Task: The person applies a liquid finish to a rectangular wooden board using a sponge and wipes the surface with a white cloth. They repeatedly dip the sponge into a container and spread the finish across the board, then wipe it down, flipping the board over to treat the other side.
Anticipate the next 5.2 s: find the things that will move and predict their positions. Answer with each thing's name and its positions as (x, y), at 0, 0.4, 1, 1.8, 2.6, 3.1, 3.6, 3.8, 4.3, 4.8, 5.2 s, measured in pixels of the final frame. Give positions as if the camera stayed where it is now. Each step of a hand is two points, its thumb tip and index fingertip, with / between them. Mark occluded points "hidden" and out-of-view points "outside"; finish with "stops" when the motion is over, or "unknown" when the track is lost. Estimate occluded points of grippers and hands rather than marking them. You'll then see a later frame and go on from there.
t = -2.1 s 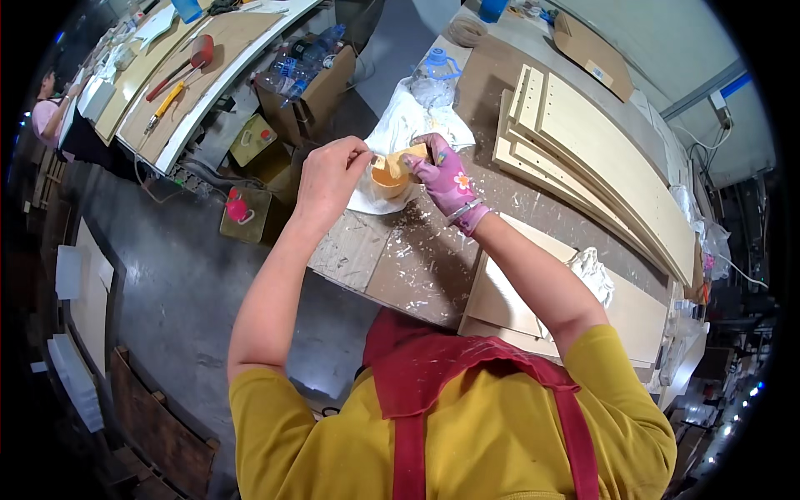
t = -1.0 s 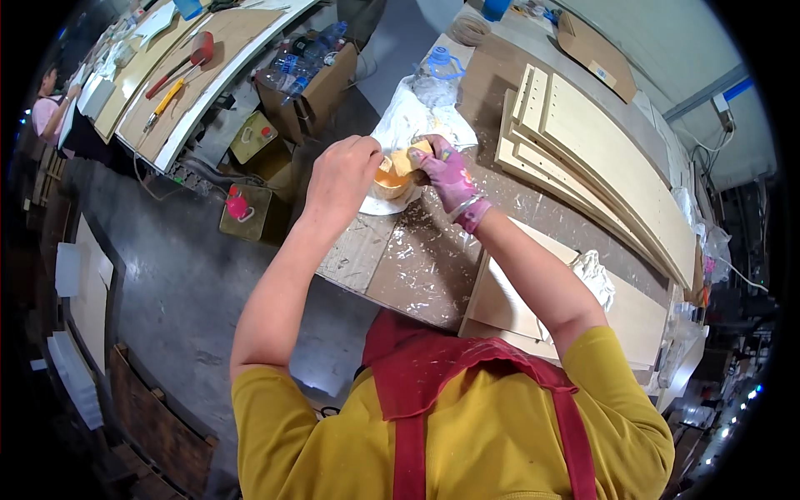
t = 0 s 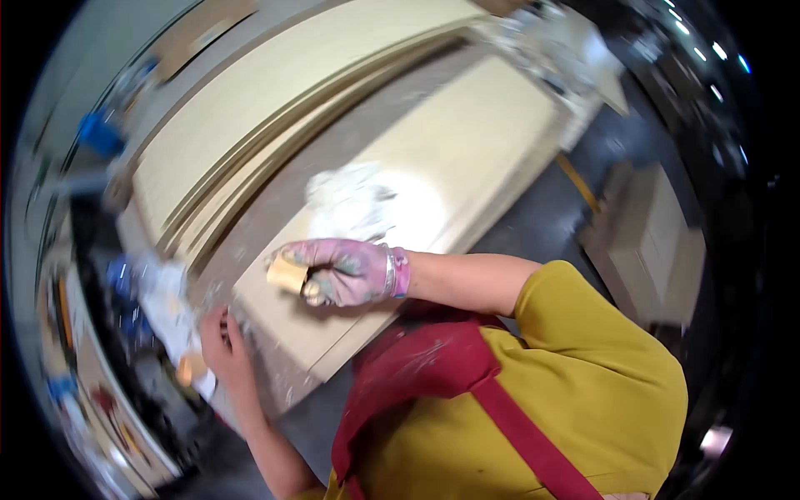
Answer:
yellow sponge: (286, 274) (547, 166) (565, 155) (550, 138) (477, 214) (497, 201) (484, 228) (448, 265) (402, 315) (335, 374) (262, 276)
white wiping cloth: (350, 203) (364, 196) (405, 135) (407, 136) (242, 274) (257, 266) (271, 284) (271, 287) (271, 289) (224, 333) (376, 362)
rectangular wooden board: (406, 200) (406, 200) (427, 164) (448, 169) (404, 200) (408, 210) (405, 240) (399, 252) (377, 285) (367, 299) (367, 299)
left hand: (231, 321)/(226, 310) (385, 225)/(364, 182) (417, 146)/(407, 115) (414, 146)/(414, 119) (255, 280)/(235, 264) (266, 270)/(247, 255) (282, 281)/(261, 258) (283, 283)/(263, 261) (291, 294)/(272, 259) (218, 310)/(212, 293) (391, 356)/(363, 326)
right hand: (298, 250)/(279, 262) (556, 160)/(549, 155) (574, 153)/(568, 149) (549, 144)/(549, 133) (483, 229)/(476, 211) (495, 208)/(497, 191) (484, 229)/(492, 212) (444, 273)/(450, 252) (398, 318)/(404, 296) (342, 381)/(333, 363) (268, 283)/(250, 261)

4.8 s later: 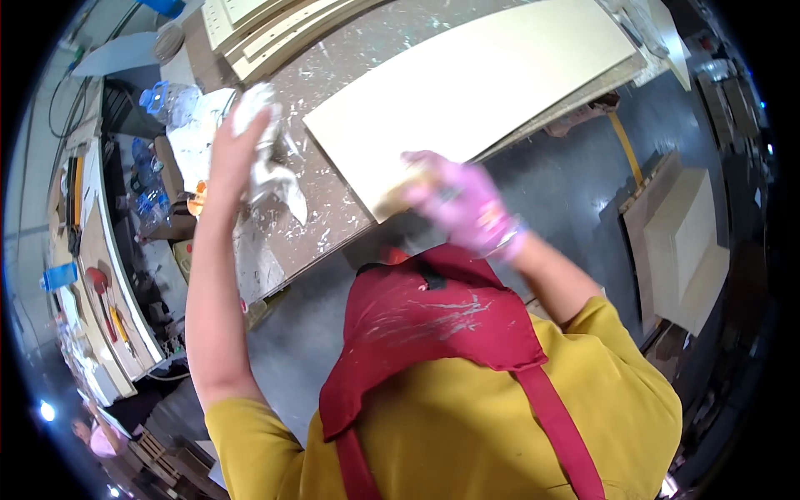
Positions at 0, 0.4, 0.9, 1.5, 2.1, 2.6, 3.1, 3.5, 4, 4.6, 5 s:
yellow sponge: (402, 192) (356, 44) (345, 237) (350, 228) (280, 131) (280, 113) (338, 67) (438, 18) outside outside (607, 2)
white wiping cloth: (265, 144) (461, 181) (449, 194) (435, 207) (427, 214) (373, 193) (373, 189) (385, 162) (499, 68) (496, 63) (522, 11)
rectangular wooden board: (469, 97) (469, 97) (471, 89) (463, 92) (468, 88) (481, 78) (488, 78) (493, 79) (533, 58) (541, 57) (566, 47)
left hand: (268, 111)/(262, 105) (477, 179)/(448, 143) (471, 196)/(431, 170) (470, 198)/(427, 163) (464, 197)/(428, 162) (414, 154)/(386, 128) (414, 160)/(383, 122) (403, 165)/(374, 130) (507, 71)/(495, 41) (498, 71)/(489, 36) (529, 5)/outside
right hand: (410, 201)/(402, 180) (366, 44)/(344, 33) (349, 237)/(328, 253) (354, 232)/(342, 251) (292, 123)/(276, 141) (288, 117)/(281, 105) (343, 74)/(339, 63) (444, 21)/(441, 15) (510, 1)/outside outside outside

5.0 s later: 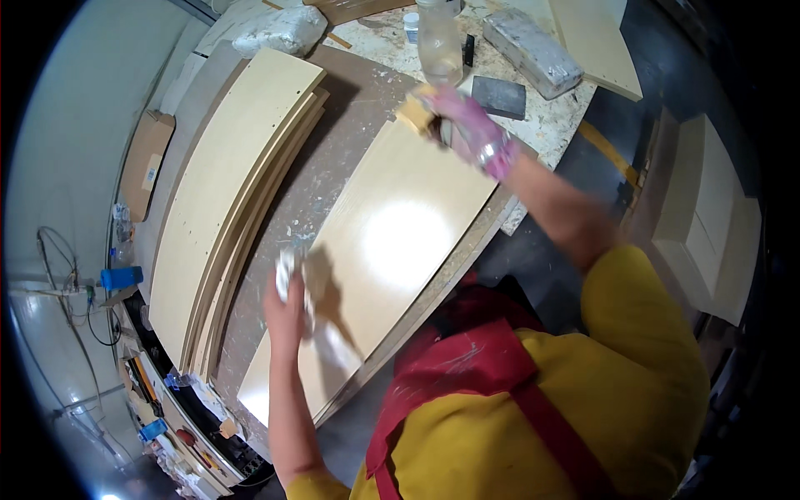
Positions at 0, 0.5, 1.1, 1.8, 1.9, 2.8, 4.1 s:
yellow sponge: (416, 111) (434, 172) (464, 142) (418, 175) (414, 172) (433, 147) (390, 145)
white wiping cloth: (298, 287) (347, 128) (273, 315) (245, 385) (237, 386) (284, 430) (304, 401)
rectangular wooden board: (381, 256) (381, 247) (347, 315) (331, 339) (329, 341) (322, 351) (351, 290)
left hand: (298, 278)/(288, 262) (363, 121)/(355, 116) (296, 305)/(282, 293) (251, 386)/(241, 382) (238, 387)/(235, 387) (286, 434)/(277, 433) (314, 400)/(309, 394)
right hand: (423, 99)/(413, 101) (444, 161)/(431, 152) (474, 135)/(467, 123) (421, 164)/(419, 157) (418, 165)/(413, 161) (441, 140)/(437, 129) (395, 127)/(382, 139)

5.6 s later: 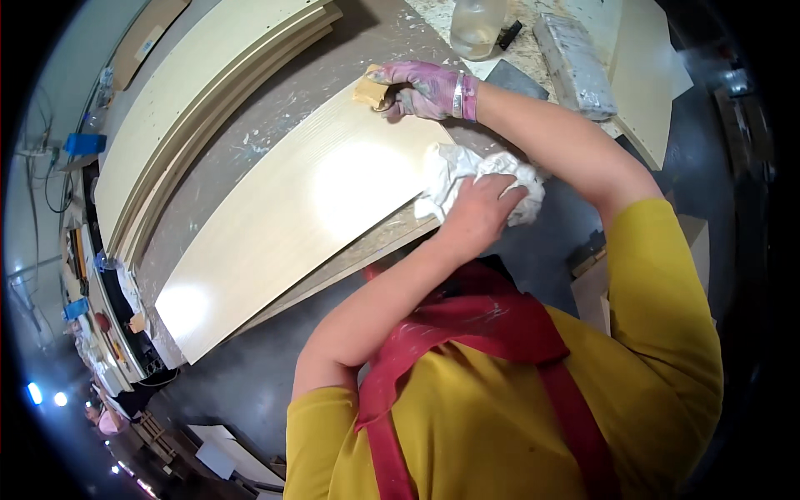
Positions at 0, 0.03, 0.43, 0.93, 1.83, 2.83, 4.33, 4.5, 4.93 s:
yellow sponge: (370, 90) (369, 90) (541, 121) (518, 215) (421, 87) (510, 135) (398, 76) (390, 73) (385, 75)
white wiping cloth: (475, 181) (477, 185) (315, 109) (435, 47) (439, 60) (439, 60) (255, 226) stops
rectangular wooden board: (312, 206) (312, 207) (330, 192) (330, 192) (250, 227) (281, 233) (309, 208) stops
left hand: (492, 216)/(512, 187) (500, 220)/(523, 192) (308, 122)/(311, 106) (468, 56)/(456, 39) (228, 209)/(216, 200) (269, 312)/(260, 285) (271, 249)/(256, 235) stops
right hand: (374, 74)/(369, 86) (373, 74)/(367, 86) (566, 108)/(525, 98) (539, 203)/(513, 193) (438, 78)/(423, 70) (532, 137)/(520, 124) (393, 70)/(407, 60) (385, 70)/(402, 56) (380, 72)/(395, 58)

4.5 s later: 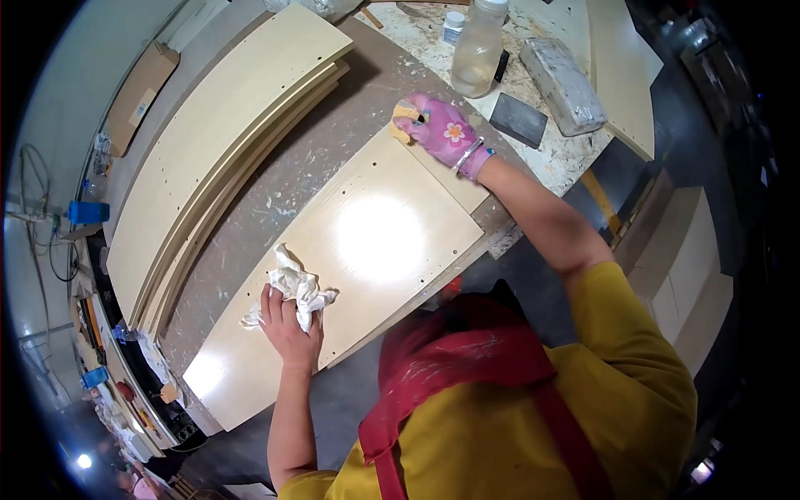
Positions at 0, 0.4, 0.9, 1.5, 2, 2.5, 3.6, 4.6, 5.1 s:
yellow sponge: (402, 122) (398, 125) (483, 208) (500, 207) (491, 214) (414, 282) (318, 357) (312, 380) (230, 427)
white wiping cloth: (292, 286) (292, 287) (291, 285) (288, 273) (294, 274) (263, 284) (223, 322) (199, 339) (202, 344)
rectangular wooden board: (344, 260) (340, 259) (347, 261) (346, 257) (343, 265) (333, 268) (312, 281) (277, 319) (277, 323)
left hand: (312, 307)/(295, 299) (313, 308)/(296, 300) (309, 307)/(293, 295) (302, 295)/(288, 286) (307, 295)/(296, 270) (259, 311)/(254, 291) (238, 345)/(227, 328) (205, 360)/(201, 347) (213, 364)/(202, 348)
right hand: (400, 121)/(410, 104) (394, 123)/(403, 107) (479, 210)/(486, 187) (499, 211)/(508, 192) (485, 217)/(495, 202) (406, 295)/(399, 282) (321, 372)/(317, 358) (306, 386)/(323, 372) (235, 436)/(234, 428)

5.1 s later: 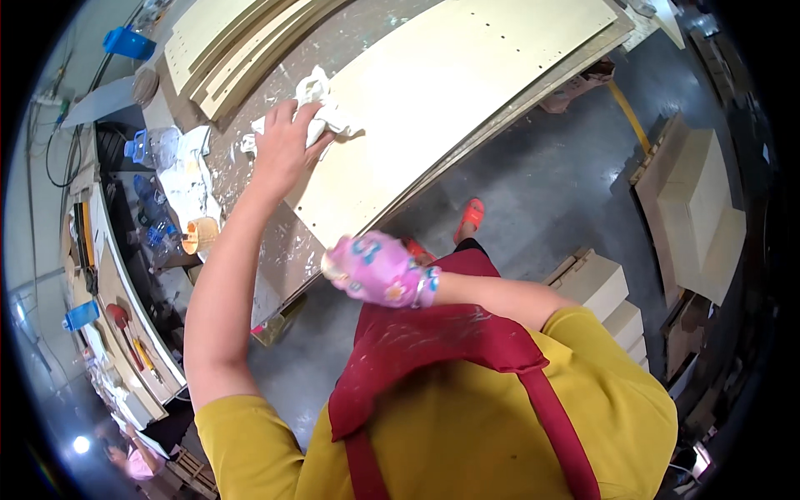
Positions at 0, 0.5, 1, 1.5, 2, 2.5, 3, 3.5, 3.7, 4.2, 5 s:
yellow sponge: (330, 265) (351, 258) (356, 242) (529, 89) (604, 26) (310, 125) (298, 52) outside outside (332, 263) (257, 157)
white wiping cloth: (310, 112) (310, 115) (301, 115) (302, 116) (313, 104) (425, 110) (324, 231) (288, 140) (279, 123) (392, 53) (401, 113)
rectangular wooden board: (431, 94) (431, 98) (430, 89) (445, 79) (455, 76) (458, 82) (442, 85) (442, 85) (442, 85) (415, 72) (445, 82)
left hand: (327, 137)/(318, 105) (332, 134)/(319, 104) (322, 138)/(311, 109) (311, 143)/(304, 113) (325, 133)/(318, 101) (456, 108)/(435, 79) (358, 219)/(333, 200) (313, 136)/(289, 126) (311, 126)/(289, 114) (430, 94)/(422, 79) (442, 105)/(426, 77)
right hand: (338, 282)/(337, 267) (360, 271)/(351, 248) (367, 255)/(355, 233) (527, 98)/(532, 80) (608, 22)/(608, 23) (322, 137)/(286, 133) (286, 42)/(283, 39) outside outside (338, 249)/(325, 266) (264, 152)/(252, 156)

